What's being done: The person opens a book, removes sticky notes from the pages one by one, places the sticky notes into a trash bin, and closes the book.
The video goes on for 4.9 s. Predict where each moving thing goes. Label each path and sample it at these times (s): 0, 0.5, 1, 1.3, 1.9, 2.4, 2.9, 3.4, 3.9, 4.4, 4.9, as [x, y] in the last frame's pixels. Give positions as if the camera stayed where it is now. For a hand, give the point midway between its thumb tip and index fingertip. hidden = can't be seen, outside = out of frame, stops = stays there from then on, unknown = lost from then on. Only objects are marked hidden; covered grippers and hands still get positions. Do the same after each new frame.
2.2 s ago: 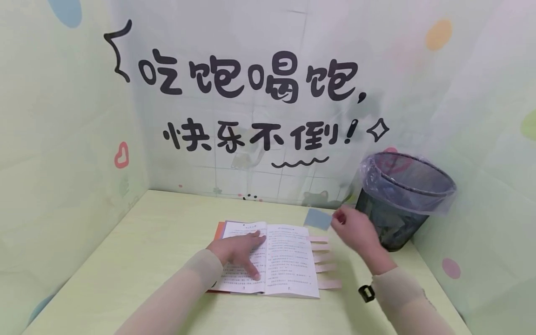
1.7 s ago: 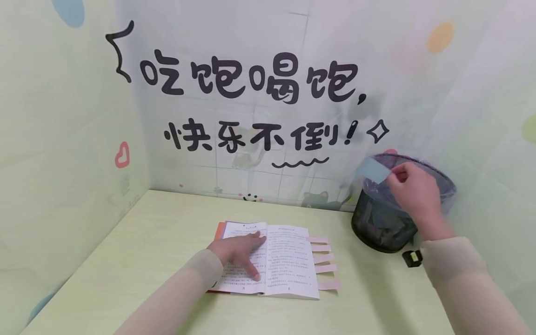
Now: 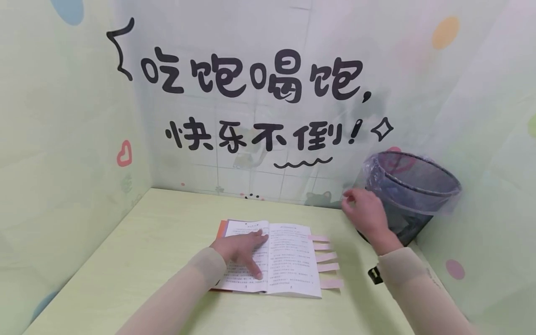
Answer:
pink sticky tab: [320, 238] [320, 238] [314, 239] [314, 241] [314, 241] [317, 231] [333, 197] [397, 158] [411, 187] hidden hidden
right hand: [338, 198] [314, 227] [308, 239] [308, 240] [309, 240] [316, 232] [330, 200] [391, 162] [413, 173] [367, 184] [320, 224]

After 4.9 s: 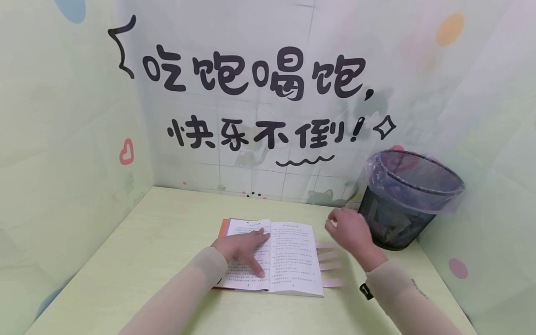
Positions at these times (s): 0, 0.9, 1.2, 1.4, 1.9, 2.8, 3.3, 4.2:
right hand: [323, 221] [305, 253] [305, 253] [305, 254] [304, 255] [301, 229] [281, 236] [249, 265]

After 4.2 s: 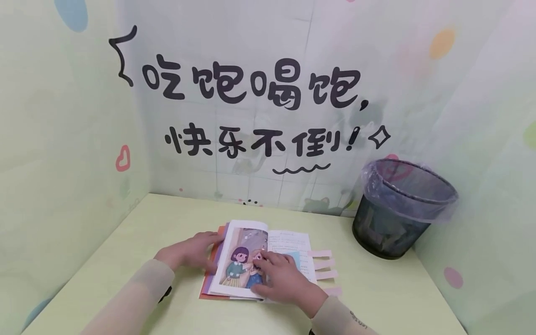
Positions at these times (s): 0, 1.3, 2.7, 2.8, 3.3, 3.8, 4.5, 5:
blue square sticky note: [292, 260] [292, 260] [287, 266] [287, 266] [288, 266] [293, 253] [360, 186] [400, 172]
left hand: [216, 252] [261, 258] unknown
right hand: [245, 273] [246, 274] [290, 259] [291, 259] [295, 260] [302, 254] [368, 191] [409, 180]

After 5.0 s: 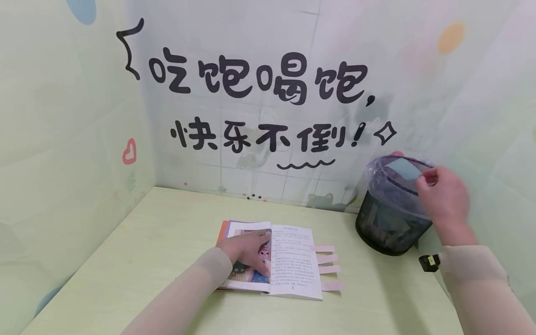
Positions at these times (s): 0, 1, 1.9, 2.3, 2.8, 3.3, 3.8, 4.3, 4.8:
pink sticky tab: [324, 248] [324, 248] [318, 249] [317, 248] [318, 248] [320, 244] [334, 221] [368, 173] [405, 170]
right hand: [414, 178] [351, 203] [312, 248] [312, 250] [313, 249] [316, 247] [330, 226] [359, 182] [405, 174]

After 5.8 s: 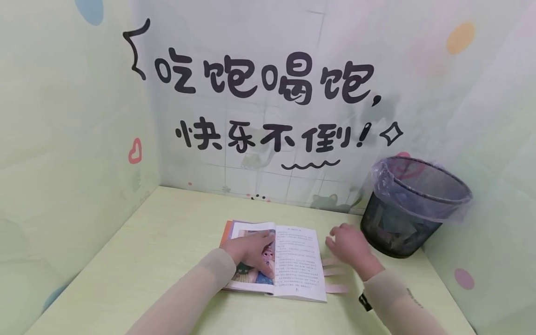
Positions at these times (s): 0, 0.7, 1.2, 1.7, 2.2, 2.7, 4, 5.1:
right hand: [323, 237] [308, 252] [301, 230] [290, 234] [274, 248] [257, 261] [254, 264] [307, 252]

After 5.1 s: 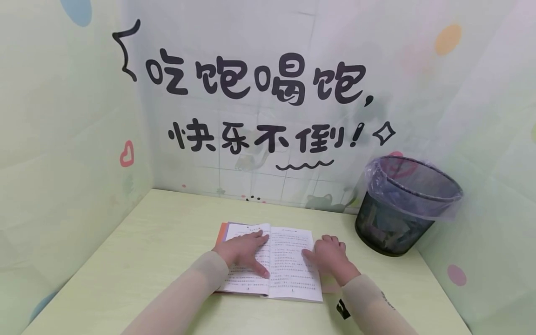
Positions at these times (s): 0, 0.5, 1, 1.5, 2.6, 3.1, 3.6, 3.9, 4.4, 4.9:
right hand: [303, 252] [301, 251] [300, 236] [295, 230] [277, 244] [261, 250] [252, 259] stops

